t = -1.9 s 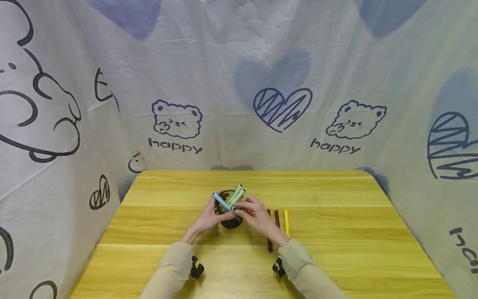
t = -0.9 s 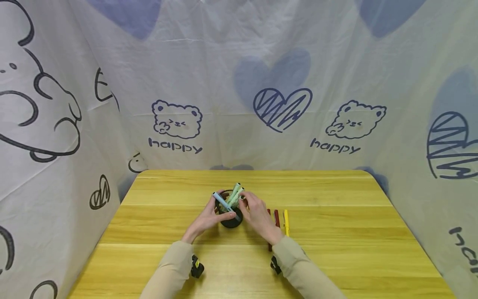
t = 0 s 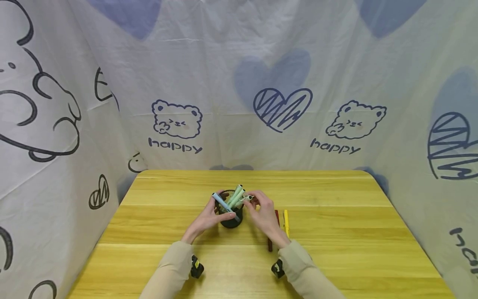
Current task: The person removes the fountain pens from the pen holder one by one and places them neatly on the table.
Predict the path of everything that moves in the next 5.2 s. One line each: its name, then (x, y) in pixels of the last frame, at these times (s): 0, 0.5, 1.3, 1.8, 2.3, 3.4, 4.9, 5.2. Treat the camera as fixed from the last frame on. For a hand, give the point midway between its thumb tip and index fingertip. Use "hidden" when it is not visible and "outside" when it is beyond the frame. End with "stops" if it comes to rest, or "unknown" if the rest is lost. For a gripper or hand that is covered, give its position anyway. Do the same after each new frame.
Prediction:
pale green fountain pen: (240, 203) (247, 200) (265, 197) (278, 198) (291, 203) (304, 216) (300, 232) (299, 232)
right hand: (242, 196) (251, 194) (271, 192) (286, 192) (297, 194) (302, 200) (294, 216) (293, 217)

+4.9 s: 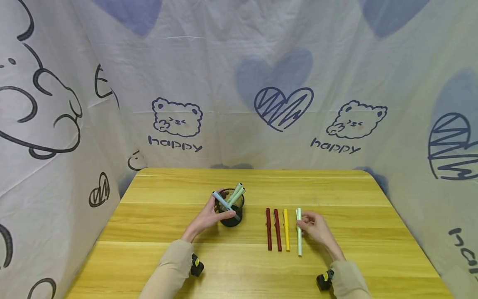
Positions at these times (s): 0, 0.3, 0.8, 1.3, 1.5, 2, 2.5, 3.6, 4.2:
right hand: (293, 216) (292, 216) (291, 216) (291, 216) (291, 216) (291, 216) (292, 216) (285, 201) (252, 194)

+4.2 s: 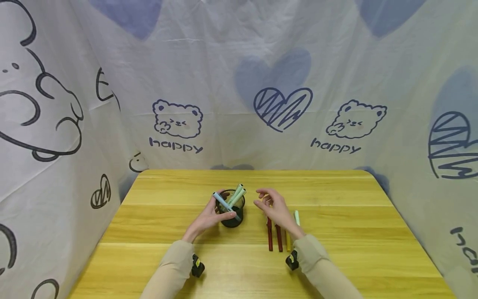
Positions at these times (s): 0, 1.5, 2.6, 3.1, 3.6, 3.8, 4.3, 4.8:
pale green fountain pen: (234, 197) (236, 198) (250, 194) (263, 193) (276, 194) (279, 196) (290, 200) (303, 207)
right hand: (252, 194) (241, 192) (257, 185) (270, 182) (285, 184) (288, 185) (293, 192) (303, 198)

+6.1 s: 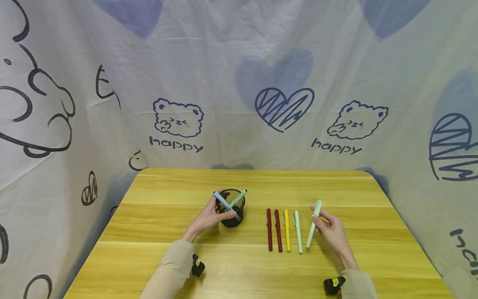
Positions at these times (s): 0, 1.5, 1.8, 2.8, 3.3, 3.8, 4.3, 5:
pale green fountain pen: (314, 223) (309, 233) stops
right hand: (307, 209) (303, 219) (302, 220) (302, 219) (303, 219) (303, 219) (303, 220) (303, 212)

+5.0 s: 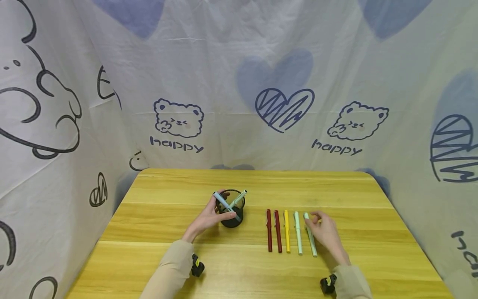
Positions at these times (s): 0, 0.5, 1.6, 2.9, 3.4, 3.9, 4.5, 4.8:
pale green fountain pen: (237, 200) (237, 200) (237, 200) (238, 200) (241, 198) (247, 197) (259, 198) (266, 199)
right hand: (303, 212) (291, 206) (242, 190) (241, 193) (245, 191) (254, 191) (268, 193) (276, 195)

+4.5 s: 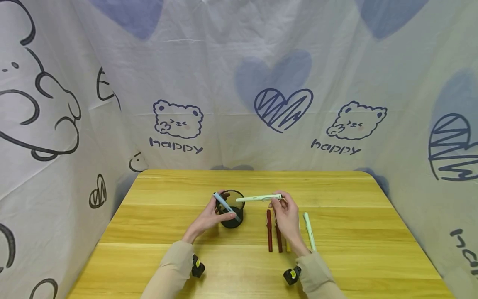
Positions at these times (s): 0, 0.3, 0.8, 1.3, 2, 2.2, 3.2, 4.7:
pale green fountain pen: (259, 199) (266, 199) (284, 207) (298, 213) (316, 224) (320, 226) (325, 235) (322, 236)
right hand: (268, 193) (276, 195) (293, 198) (305, 201) (318, 207) (320, 208) (316, 215) (312, 219)

